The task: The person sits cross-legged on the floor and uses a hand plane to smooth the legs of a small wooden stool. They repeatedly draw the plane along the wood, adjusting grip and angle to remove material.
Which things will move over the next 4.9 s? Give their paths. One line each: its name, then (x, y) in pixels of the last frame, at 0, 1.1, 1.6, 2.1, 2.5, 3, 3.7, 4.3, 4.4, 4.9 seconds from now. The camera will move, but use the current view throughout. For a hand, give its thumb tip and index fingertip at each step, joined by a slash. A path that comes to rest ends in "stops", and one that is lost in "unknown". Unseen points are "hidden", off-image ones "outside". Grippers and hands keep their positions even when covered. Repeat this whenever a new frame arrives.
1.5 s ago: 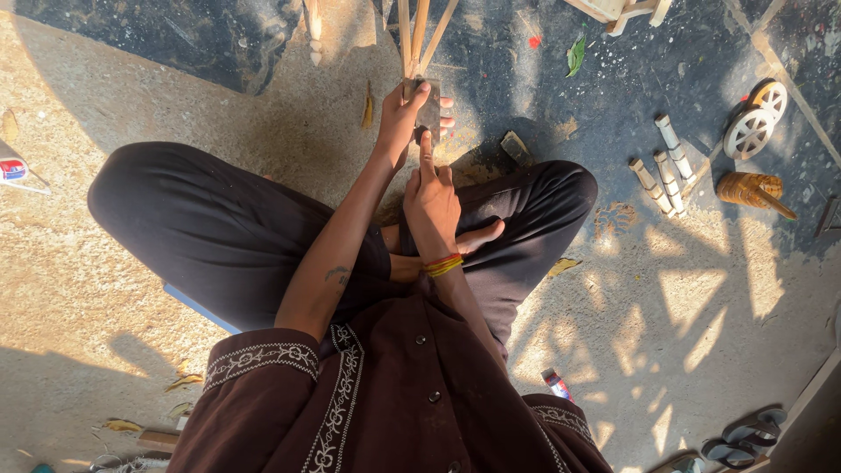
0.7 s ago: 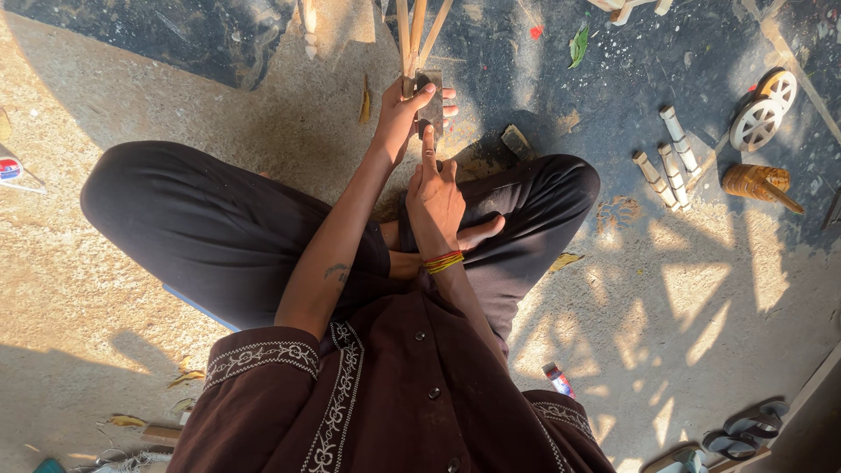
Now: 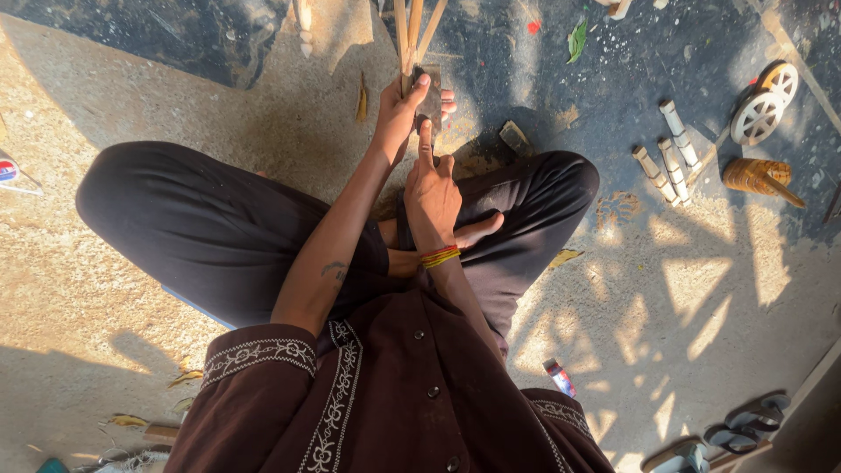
left hand: (427, 77)/(432, 88) (425, 76)/(424, 61) (430, 69)/(419, 87) (434, 63)/(423, 86) (435, 62)/(428, 80) (440, 59)/(424, 56) (438, 60)/(401, 49) (440, 62)/(419, 67) (440, 65)/(420, 66) (436, 61)/(407, 49)

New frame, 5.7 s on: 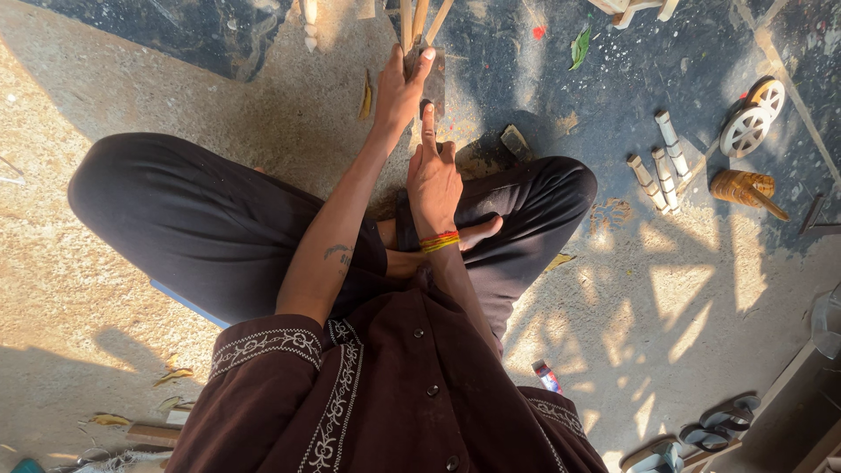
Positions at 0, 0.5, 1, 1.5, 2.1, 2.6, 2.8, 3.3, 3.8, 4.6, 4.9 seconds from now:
flat metal blade with dark handle: (431, 95) (435, 106) (433, 99) (429, 94) (433, 104) (429, 95) (430, 103) (432, 105) (425, 102) (422, 88) (442, 60)
left hand: (435, 49)/(418, 55) (443, 65)/(424, 64) (433, 51)/(403, 43) (432, 41)/(405, 46) (437, 60)/(422, 58) (432, 49)/(407, 55) (439, 63)/(419, 68) (435, 58)/(418, 67) (434, 48)/(415, 62) (436, 24)/(411, 51) (444, 39)/(420, 60)
right hand: (418, 150)/(432, 107) (431, 163)/(438, 120) (427, 155)/(435, 112) (421, 146)/(431, 105) (429, 162)/(436, 120) (421, 151)/(430, 108) (425, 161)/(434, 119) (423, 163)/(432, 120) (413, 158)/(425, 114) (404, 140)/(419, 97) (420, 115)/(438, 67)

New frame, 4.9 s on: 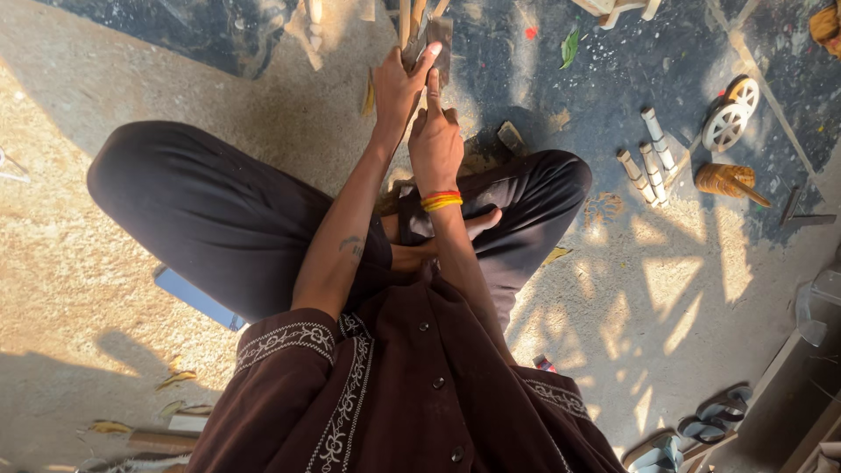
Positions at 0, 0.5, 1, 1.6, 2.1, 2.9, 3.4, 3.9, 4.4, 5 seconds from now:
wooden piece with three splayed legs: (409, 39) (412, 40) (407, 43) (411, 55) (410, 65) (410, 62) (413, 63) (406, 54) (410, 62) (409, 62)
flat metal blade with dark handle: (438, 62) (473, 130) (443, 130) (431, 115) (428, 113) (427, 115) (430, 115) (423, 109) (427, 113) (428, 114)
left hand: (439, 42)/(416, 64) (406, 30)/(414, 68) (405, 27)/(410, 81) (417, 47)/(422, 67) (427, 74)/(419, 72) (436, 79)/(419, 75) (431, 75)/(419, 72) (427, 64)/(412, 73) (438, 77)/(421, 74) (433, 77)/(419, 72)
right hand: (417, 115)/(435, 69) (449, 177)/(475, 143) (432, 176)/(453, 139) (422, 164)/(440, 124) (417, 164)/(436, 125) (416, 164)/(435, 126) (416, 165)/(436, 127) (405, 154)/(427, 121) (415, 160)/(434, 122) (415, 164)/(434, 126)

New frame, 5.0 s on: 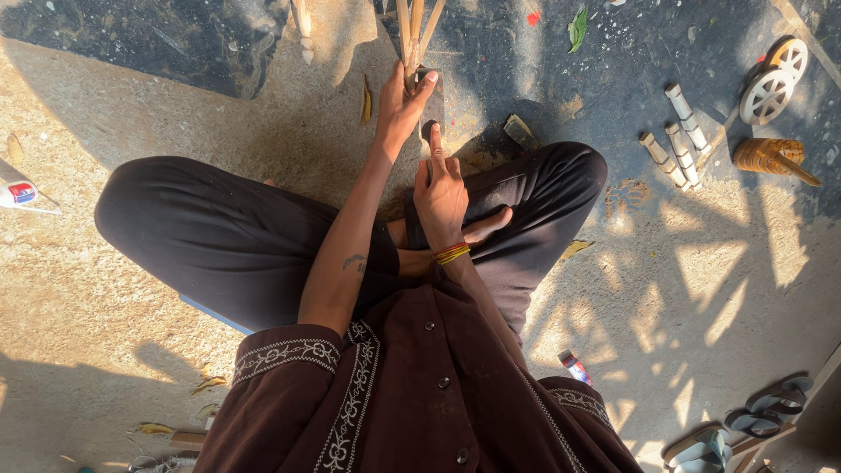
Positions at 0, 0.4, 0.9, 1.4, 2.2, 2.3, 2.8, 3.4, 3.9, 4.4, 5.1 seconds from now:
flat metal blade with dark handle: (432, 112) (432, 111) (430, 106) (432, 109) (443, 81) (437, 87) (434, 94) (427, 114) (426, 110) (430, 99) (423, 105)
left hand: (437, 72)/(423, 68) (435, 70)/(424, 67) (432, 60)/(421, 68) (436, 65)/(422, 72) (442, 76)/(430, 67) (437, 72)/(428, 69) (390, 52)/(422, 87) (425, 72)/(428, 60) (417, 57)/(427, 55) (420, 61)/(427, 67) (421, 63)/(419, 51)
right hand: (424, 163)/(439, 123) (424, 162)/(439, 124) (420, 158)/(435, 118) (423, 162)/(437, 120) (427, 139)/(446, 98) (427, 142)/(442, 100) (432, 149)/(442, 104) (419, 162)/(432, 124) (417, 157)/(430, 119) (421, 143)/(434, 102) (412, 146)/(425, 110)

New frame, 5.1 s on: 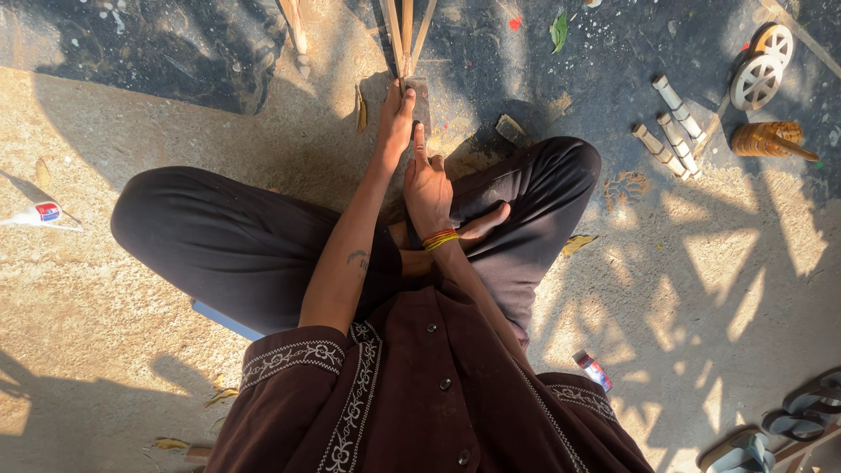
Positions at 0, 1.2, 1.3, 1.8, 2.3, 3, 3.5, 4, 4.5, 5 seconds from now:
flat metal blade with dark handle: (418, 116) (421, 117) (420, 116) (423, 119) (422, 119) (424, 108) (428, 116) (429, 111) (428, 104) (437, 106)
left hand: (414, 78)/(412, 67) (423, 76)/(415, 76) (422, 75)/(416, 74) (422, 79)/(416, 78) (422, 80)/(417, 77) (425, 66)/(425, 79) (425, 75)/(423, 82) (427, 72)/(425, 85) (427, 63)/(430, 95) (428, 73)/(430, 92)
right hand: (410, 156)/(420, 120) (417, 161)/(423, 123) (415, 158)/(422, 122) (420, 169)/(426, 130) (418, 165)/(427, 127) (423, 154)/(429, 110) (422, 163)/(432, 122) (426, 158)/(433, 116) (425, 149)/(432, 104) (428, 147)/(443, 107)

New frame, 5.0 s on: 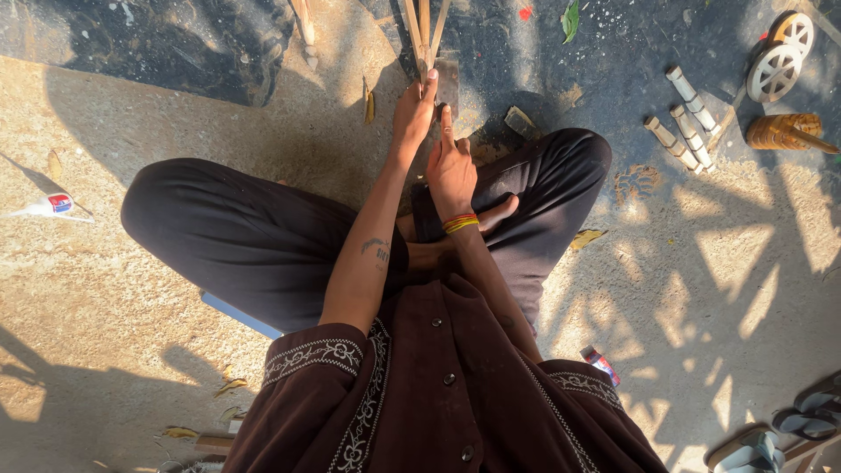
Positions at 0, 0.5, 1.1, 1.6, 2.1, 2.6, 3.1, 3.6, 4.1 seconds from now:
flat metal blade with dark handle: (445, 99) (436, 108) (419, 103) (414, 108) (415, 110) (414, 108) (413, 104) (411, 99) (413, 92)
left hand: (436, 65)/(438, 84) (428, 64)/(435, 73) (435, 83)/(443, 73) (422, 87)/(437, 81) (424, 90)/(438, 95) (428, 85)/(440, 94) (422, 92)/(438, 86) (427, 95)/(439, 83) (431, 112)/(435, 88)
right hand: (436, 140)/(451, 100) (431, 152)/(438, 116) (413, 154)/(424, 117) (408, 160)/(419, 123) (404, 158)/(419, 123) (401, 159)/(418, 124) (399, 151)/(417, 113) (398, 149)/(415, 110) (401, 141)/(417, 102)

